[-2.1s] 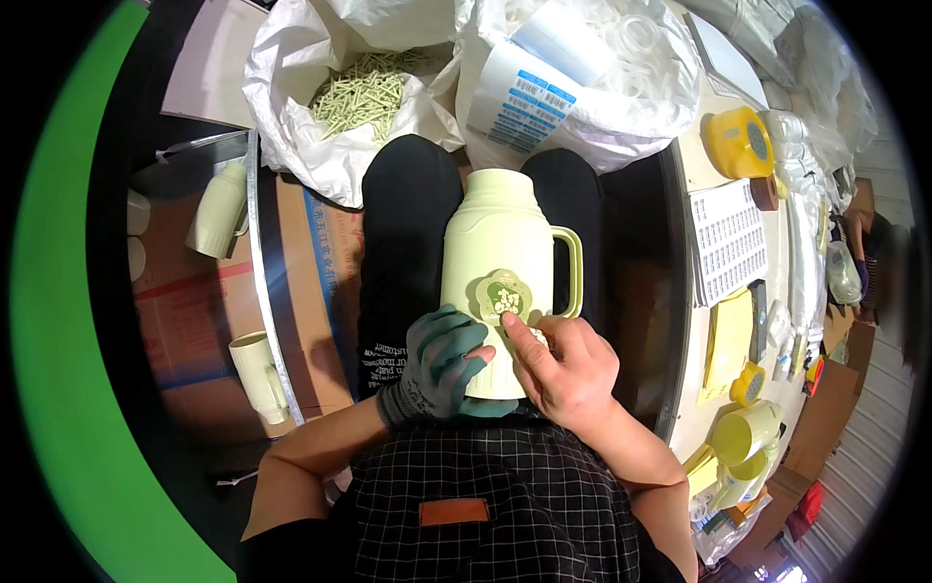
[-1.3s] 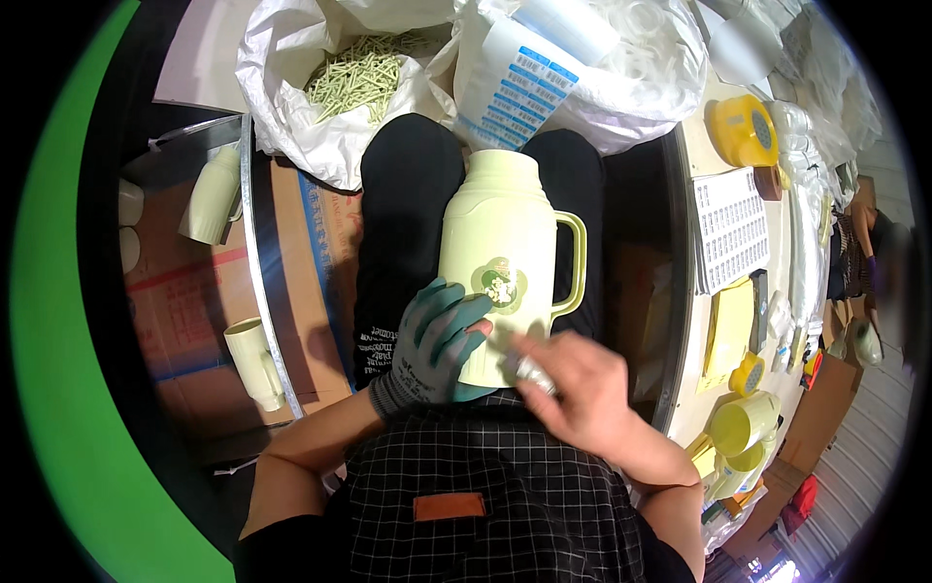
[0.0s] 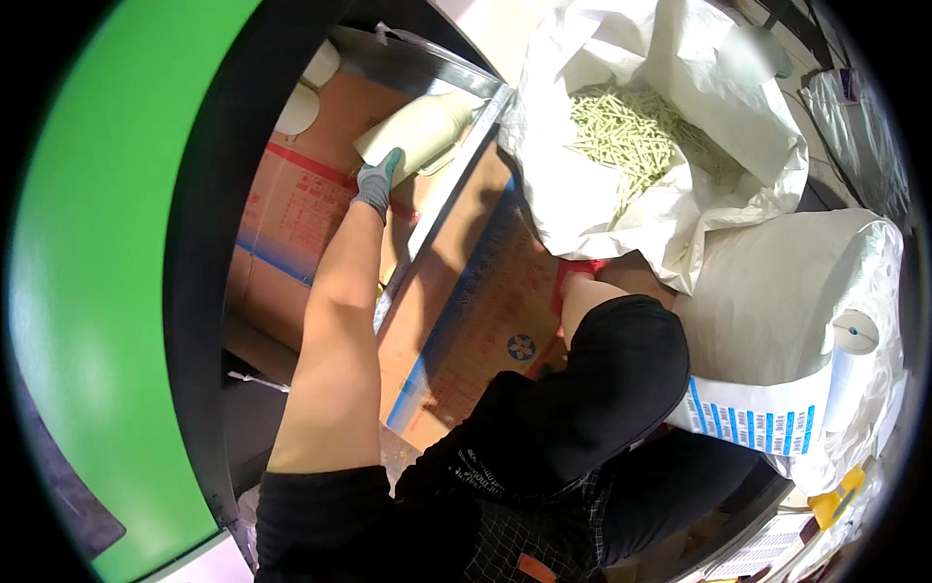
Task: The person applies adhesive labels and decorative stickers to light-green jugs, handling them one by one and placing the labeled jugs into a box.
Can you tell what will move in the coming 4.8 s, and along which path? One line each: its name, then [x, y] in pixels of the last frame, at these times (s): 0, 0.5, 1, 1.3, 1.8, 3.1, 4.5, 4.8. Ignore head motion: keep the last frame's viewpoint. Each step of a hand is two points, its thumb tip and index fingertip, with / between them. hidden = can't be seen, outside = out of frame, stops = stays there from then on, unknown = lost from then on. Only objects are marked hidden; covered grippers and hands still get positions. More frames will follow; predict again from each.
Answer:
light-green jug: [417, 131] outside outside outside [800, 502] [641, 544] [581, 525] [578, 523]
roll of blue barcode labels: [772, 414] [772, 414] [772, 414] [772, 414] [772, 414] [772, 414] [795, 340] [778, 354]
left hand: [401, 150]/[386, 154] [566, 513]/[606, 465] outside/[594, 581] [549, 555]/[560, 534] [690, 405]/[773, 454] [614, 514]/[626, 494] [729, 374]/[734, 295] [688, 392]/[695, 354]
right hand: [767, 561]/[785, 576] [784, 560]/[795, 461] [551, 549]/[629, 537] [534, 542]/[608, 523] [857, 427]/[875, 424] [581, 547]/[617, 546] [600, 581]/[642, 567] outside/[637, 549]

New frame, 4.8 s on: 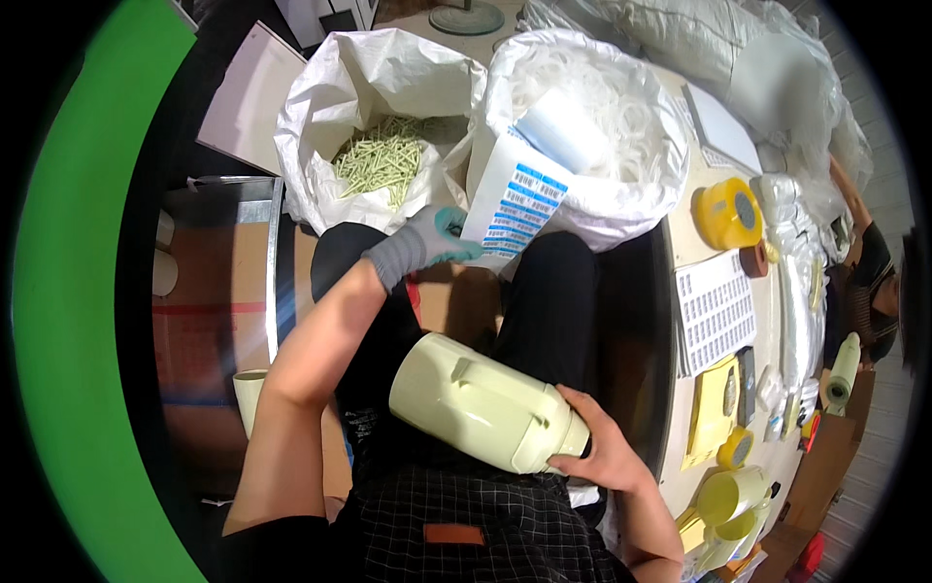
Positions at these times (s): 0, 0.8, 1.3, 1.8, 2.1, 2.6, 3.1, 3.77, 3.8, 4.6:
light-green jug: [485, 404] [488, 405] [467, 340] [469, 350] [475, 381] [487, 358] stops
small tape-wrapped knife: [730, 394] [730, 394] [730, 394] [730, 394] [730, 394] [732, 386] [741, 287] [689, 300] [685, 301] [539, 329]
roll of blue barcode labels: [530, 182] [522, 194] [548, 160] stops
blue barcode sticker: hidden hidden [403, 318] [520, 428] stops
clear logo label: hidden hidden hidden hidden hidden hidden hidden [691, 277] [665, 278] [500, 344]
left hand: [478, 256]/[472, 236] [428, 277]/[431, 264] [368, 337]/[370, 330] [371, 354]/[350, 332] [412, 392]/[405, 371] [555, 347]/[584, 326] [671, 357]/[694, 330] [637, 414]/[649, 386] [619, 433]/[631, 406] [474, 408]/[482, 416]
right hand: [548, 463]/[560, 388] [549, 471]/[559, 390] [488, 437]/[531, 372] [521, 449]/[558, 364] [469, 297]/[492, 271] [727, 392]/[733, 380] [738, 282]/[738, 291] [697, 273]/[700, 293] [678, 281]/[683, 299] [515, 337]/[543, 340]

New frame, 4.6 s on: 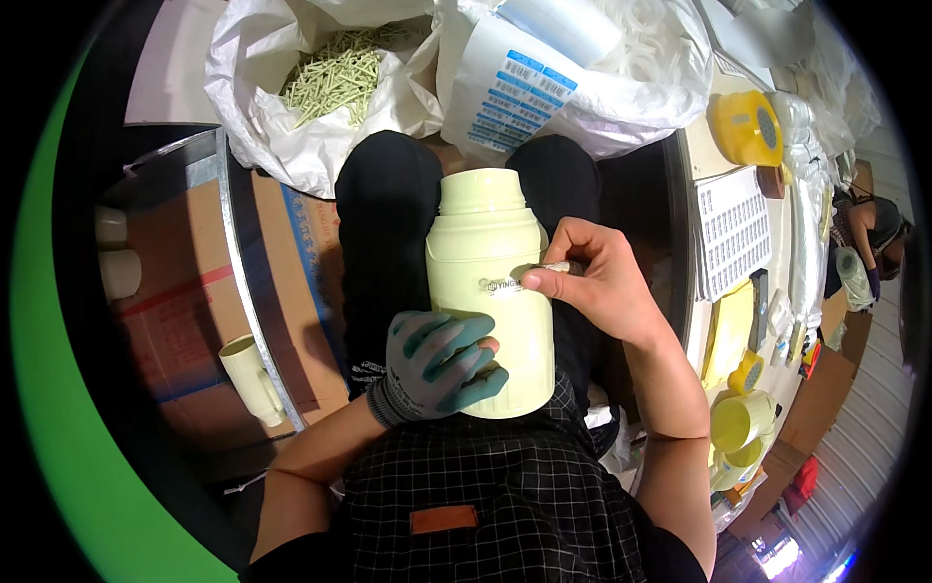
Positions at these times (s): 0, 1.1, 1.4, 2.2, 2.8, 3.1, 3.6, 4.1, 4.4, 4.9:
light-green jug: [489, 291] [439, 301] [421, 270] [418, 272] [504, 250] [504, 250] [504, 250] [504, 250] [493, 283] [492, 279]
small tape-wrapped knife: [553, 268] [661, 329] [712, 344] [610, 323] [663, 324] [693, 324] [744, 324] [699, 309] [640, 291] [562, 290]
yellow backing sheet: [731, 329] [731, 329] [730, 320] [584, 303] [569, 372] [569, 372] [569, 372] hidden hidden hidden
green flower sticker: hidden hidden hidden hidden hidden hidden [734, 316] [728, 294] [584, 291] [503, 298]
left hand: [479, 359]/[491, 373] [440, 160]/[450, 161] [439, 149]/[433, 141] [436, 149]/[442, 143] [674, 314]/[701, 295] [687, 345]/[718, 322] [684, 346]/[710, 319] [641, 409]/[650, 395] [530, 412]/[539, 361] [483, 372]/[477, 346]
right hand: [523, 277]/[556, 276] [559, 338]/[578, 310] [698, 334]/[711, 337] [600, 312]/[597, 315] [716, 339]/[711, 343] [738, 318]/[739, 327] [737, 308]/[746, 327] [746, 297]/[745, 305] [612, 283]/[628, 282] [530, 291]/[560, 291]

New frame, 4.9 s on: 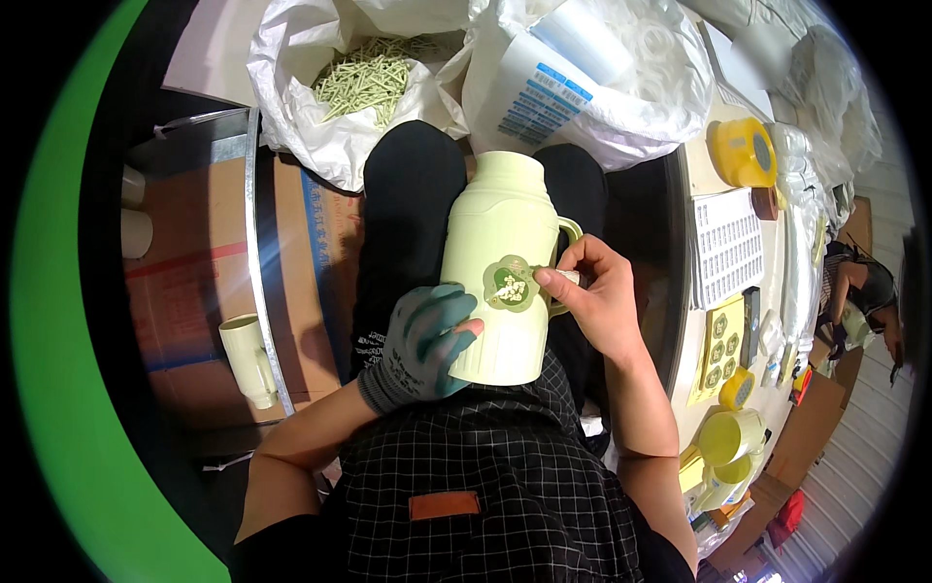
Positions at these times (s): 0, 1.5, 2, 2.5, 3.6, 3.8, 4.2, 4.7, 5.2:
light-green jug: [499, 270] hidden hidden hidden hidden hidden hidden [779, 430] [779, 430]
light-green jug: [134, 233] [134, 233] [123, 237] [151, 277] [222, 230] stops
light-green jug: [131, 185] [131, 185] [131, 185] [131, 185] [133, 191] [165, 209] [316, 137] [448, 254] [371, 198]
small tape-wrapped knife: [565, 277] hidden hidden hidden hidden hidden hidden [734, 341] [734, 341]
left hand: [485, 355]/[484, 322] [245, 261]/[220, 267] [129, 263]/[122, 294] [182, 345]/[183, 343] [142, 217]/[127, 225] [182, 245]/[169, 252] [341, 236]/[318, 212] [467, 307]/[460, 257] [425, 228]/[333, 143]
right hand: [535, 278]/[562, 283] [737, 309]/[760, 320] [561, 225]/[602, 217] [582, 233]/[616, 227] [594, 233]/[644, 201] [594, 221]/[612, 214] [445, 255]/[464, 175] [428, 296]/[460, 211] [374, 219]/[394, 125]

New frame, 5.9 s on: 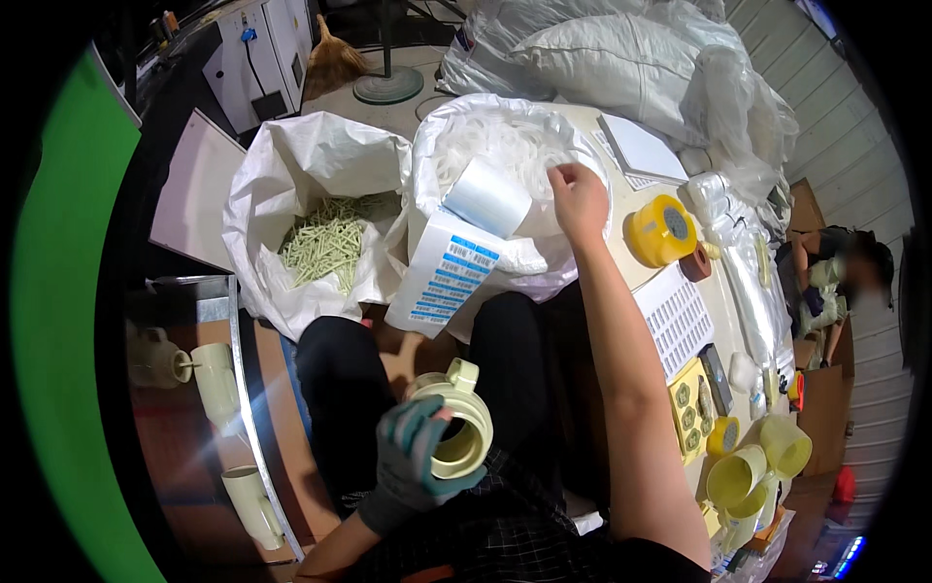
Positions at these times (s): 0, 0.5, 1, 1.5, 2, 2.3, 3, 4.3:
light-green jug: [449, 423] [455, 408] [440, 397] [448, 387] [447, 380] [446, 377] [512, 464] [453, 425]
translucent plastic ring: [553, 175] [522, 269] hidden hidden hidden hidden hidden hidden
left hand: [479, 465]/[445, 407] [489, 452]/[450, 389] [450, 444]/[439, 423] [452, 431]/[438, 393] [438, 403]/[437, 385] [438, 408]/[445, 394] [498, 446]/[505, 409] [383, 421]/[373, 416]
right hand: [548, 174]/[555, 176] [508, 285]/[514, 278] [461, 460]/[457, 427] [464, 450]/[471, 434] [428, 447]/[444, 424] [431, 450]/[442, 426] [549, 502]/[576, 442] [493, 499]/[519, 454]

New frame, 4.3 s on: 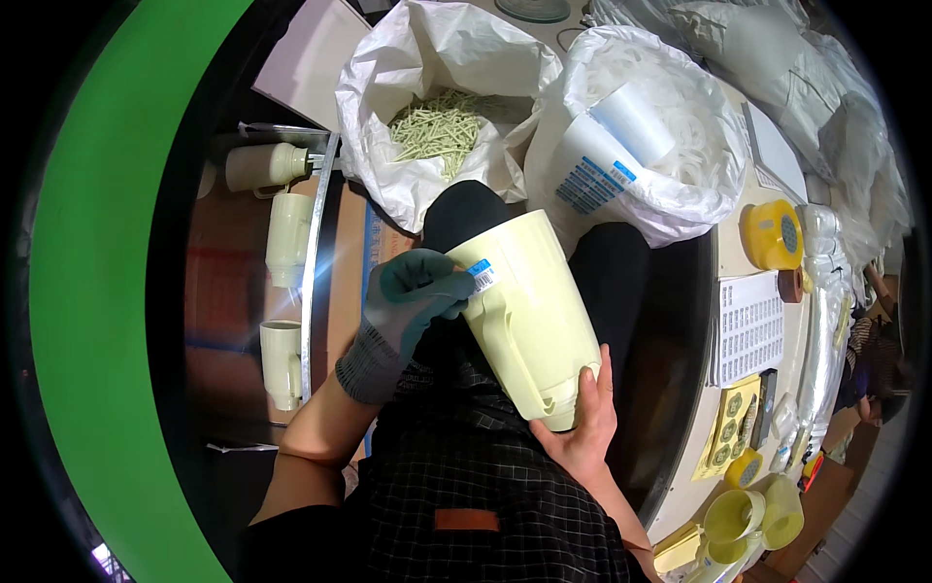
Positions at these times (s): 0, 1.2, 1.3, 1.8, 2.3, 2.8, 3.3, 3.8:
small tape-wrapped knife: [748, 423] [744, 410] [759, 392] [740, 318] [696, 314] [620, 308] [601, 308] [604, 304]
clear logo label: hidden hidden hidden hidden [725, 292] [575, 316] [560, 322] [558, 316]
left hand: [465, 280]/[455, 272] [671, 382]/[707, 354] [687, 378]/[726, 353] [678, 372]/[694, 346] [690, 378]/[700, 352] [547, 388]/[560, 361] [521, 378]/[533, 383] [526, 375]/[534, 386]
right hand: [533, 412]/[587, 367] [746, 407]/[756, 405] [754, 391]/[762, 389] [734, 312]/[738, 320] [733, 296]/[741, 318] [592, 315]/[612, 314] [572, 321]/[600, 308] [577, 317]/[613, 302]

